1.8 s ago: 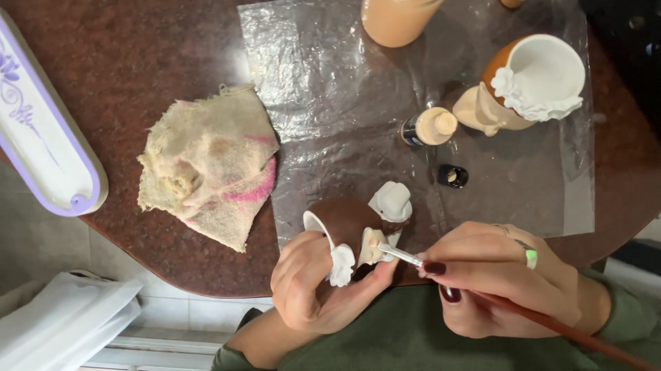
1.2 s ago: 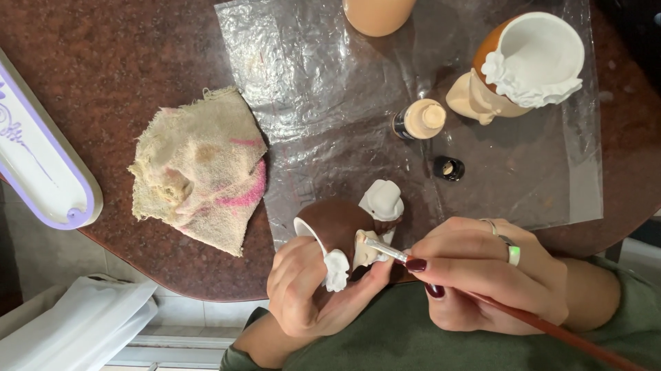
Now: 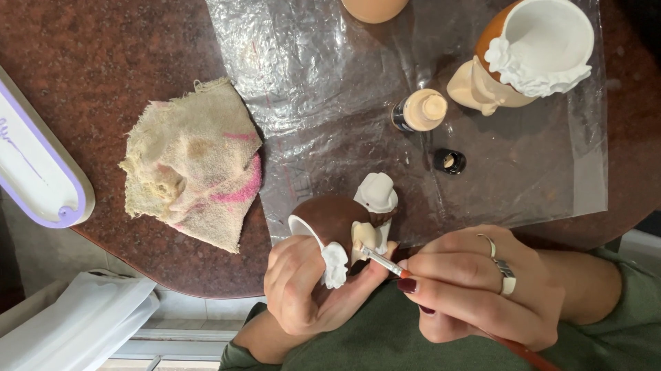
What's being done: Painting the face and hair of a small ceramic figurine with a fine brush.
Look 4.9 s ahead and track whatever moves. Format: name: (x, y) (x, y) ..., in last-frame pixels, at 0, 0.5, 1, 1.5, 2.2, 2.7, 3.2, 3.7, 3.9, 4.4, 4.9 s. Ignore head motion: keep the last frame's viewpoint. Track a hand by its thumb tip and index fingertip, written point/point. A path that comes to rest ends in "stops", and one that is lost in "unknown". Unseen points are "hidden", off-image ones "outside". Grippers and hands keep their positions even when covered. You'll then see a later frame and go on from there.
paintbrush with red-orange handle: (480, 331) (470, 332) (483, 335) (483, 324) (478, 332) (485, 332) (498, 332) (508, 309) (513, 308) (502, 311) (500, 311)
left hand: (394, 257)/(327, 259) (393, 253)/(325, 254) (389, 255)/(320, 250) (388, 257)/(324, 245) (389, 257)/(323, 245) (389, 257)/(321, 248) (389, 258)/(323, 251) stops
right hand: (421, 287)/(423, 274) (417, 287)/(416, 282) (419, 301)/(423, 287) (419, 273)/(429, 266) (410, 282)/(415, 273) (418, 284)/(422, 273) (432, 294)/(431, 283) (439, 285)/(438, 262) (438, 282)/(440, 258) (432, 276)/(432, 254) (432, 276)/(431, 255)

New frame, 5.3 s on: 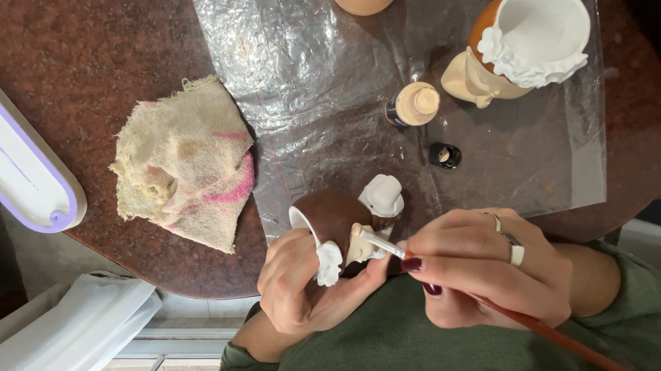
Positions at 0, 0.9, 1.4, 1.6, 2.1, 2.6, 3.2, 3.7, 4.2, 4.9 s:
paintbrush with red-orange handle: (499, 308) (502, 312) (506, 309) (502, 307) (503, 311) (513, 294) (514, 304) (513, 315) (511, 309) (506, 326)
left hand: (388, 253)/(320, 250) (388, 256)/(323, 252) (388, 256)/(322, 252) (388, 255)/(322, 252) (387, 256)/(323, 253) (385, 255)/(328, 258) (386, 257)/(325, 258) (384, 258)/(323, 254) (385, 259)/(316, 248) (381, 267)/(312, 246)
right hand: (428, 270)/(429, 252) (430, 272)/(431, 255) (431, 278)/(431, 256) (428, 274)/(431, 252) (427, 276)/(429, 255) (438, 283)/(436, 253) (440, 287)/(441, 258) (436, 288)/(435, 267) (437, 288)/(439, 265) (435, 297)/(436, 278)

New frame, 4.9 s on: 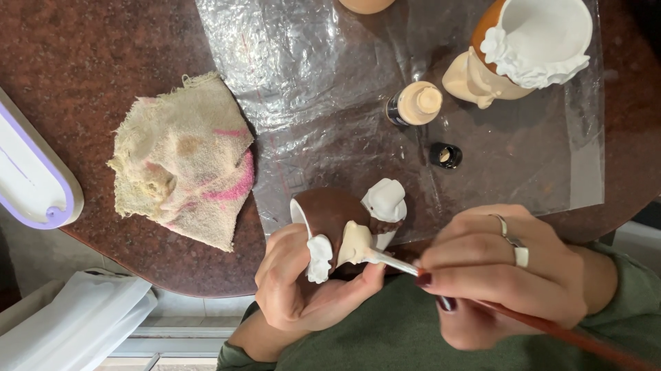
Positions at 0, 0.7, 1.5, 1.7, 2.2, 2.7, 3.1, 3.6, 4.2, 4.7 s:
ceramic figurine with dark brown hair and white body: (345, 222) (369, 308) outside outside outside (400, 346) (357, 277) (383, 261) (369, 274) (363, 263)
paintbrush with red-orange handle: (508, 312) (492, 328) (444, 352) outside (457, 328) (460, 299) outside (575, 201) outside outside
left hand: (380, 259)/(312, 236) (358, 335)/(339, 254) outside outside outside outside/(348, 368) (386, 310)/(308, 285) (403, 312)/(356, 270) (400, 294)/(321, 276) (391, 280)/(322, 273)
right hand: (436, 285)/(437, 266) (411, 359)/(432, 310) (397, 361)/(389, 360) outside outside/(419, 306) (428, 356)/(411, 282) (605, 214)/(573, 184) (488, 172)/(479, 172) (599, 205)/(595, 193) (446, 324)/(455, 313)

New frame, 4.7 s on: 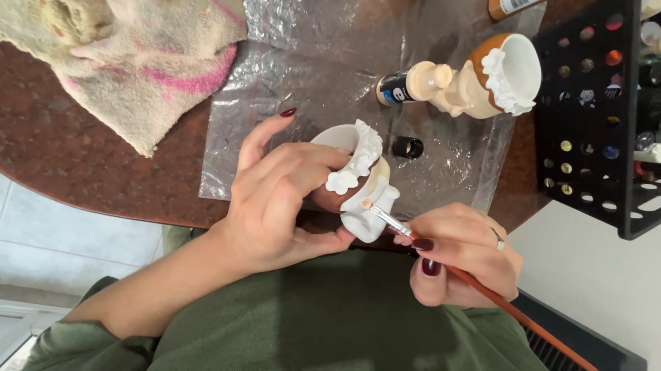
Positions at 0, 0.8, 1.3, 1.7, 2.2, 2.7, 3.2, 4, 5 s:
paintbrush with red-orange handle: (477, 285) (484, 271) (484, 267) (476, 265) (469, 277) (470, 279) (457, 288) (440, 294) (420, 293)
left hand: (362, 217)/(326, 175) (361, 222)/(328, 176) (358, 219)/(322, 176) (351, 224)/(322, 179) (351, 227)/(321, 179) (352, 226)/(324, 179) (354, 221)/(325, 177) (353, 219)/(325, 175) (351, 216)/(322, 176)
right hand: (423, 250)/(436, 238) (425, 244)/(435, 229) (438, 230)/(446, 215) (433, 232)/(449, 216) (423, 239)/(435, 225) (423, 239)/(434, 228) (413, 245)/(425, 238) (398, 252)/(409, 244) (382, 255)/(396, 248)

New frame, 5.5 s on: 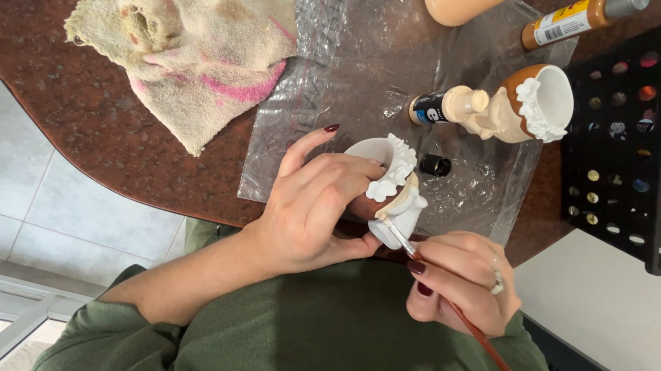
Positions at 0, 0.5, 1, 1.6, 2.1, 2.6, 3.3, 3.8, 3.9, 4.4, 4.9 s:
ceramic figurine with dark brown hair and white body: (388, 192) (386, 189) (383, 208) (381, 210) (380, 211) (380, 210) (378, 208) (376, 207) (376, 206) (375, 215) (374, 216)
paintbrush with red-orange handle: (454, 306) (481, 306) (487, 304) (479, 304) (477, 305) (477, 304) (472, 304) (482, 309) (509, 302) (523, 295) (531, 307)
left hand: (383, 225)/(366, 182) (382, 229)/(369, 169) (377, 262)/(371, 167) (373, 266)/(370, 168) (372, 265)/(367, 171) (372, 263)/(366, 174) (373, 261)/(366, 172) (372, 258)/(365, 170) (372, 259)/(365, 167) (367, 269)/(364, 176) (366, 272)/(364, 175)
right hand: (419, 267)/(431, 262) (443, 263)/(455, 257) (438, 251)/(445, 249) (431, 253)/(439, 250) (429, 255)/(437, 251) (428, 256)/(435, 252) (429, 263)/(433, 255) (432, 263)/(437, 255) (451, 267)/(456, 254) (444, 264)/(446, 244) (451, 273)/(455, 249)

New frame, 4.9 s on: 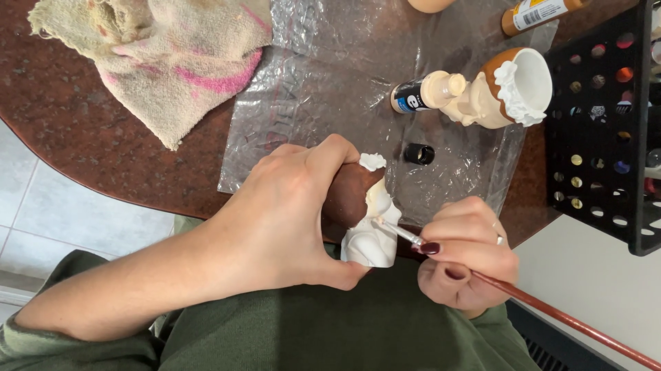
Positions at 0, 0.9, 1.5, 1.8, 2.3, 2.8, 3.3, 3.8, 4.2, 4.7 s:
ceramic figurine with dark brown hair and white body: (364, 209) (361, 209) (363, 210) (364, 211) (364, 212) (362, 214) (368, 211) (372, 198) stops
paintbrush with red-orange handle: (521, 295) (489, 292) (496, 291) (493, 297) (488, 298) (492, 293) (538, 289) (521, 282) (540, 277) (529, 281)
left hand: (357, 266)/(352, 168) (355, 266)/(350, 172) (354, 269)/(352, 180) (355, 267)/(353, 173) (356, 269)/(354, 172) (354, 270)/(354, 176) (354, 266)/(360, 171) (367, 248)/(353, 156) (366, 250)/(352, 155) (372, 241)/(357, 163)
right hand: (441, 264)/(445, 240) (410, 240)/(424, 241) (422, 254)/(432, 240) (418, 253)/(429, 246) (409, 251)/(421, 243) (420, 244)/(429, 240) (468, 242)/(470, 242) (439, 247)/(435, 233) (462, 247)/(454, 230) (444, 242)/(440, 230)

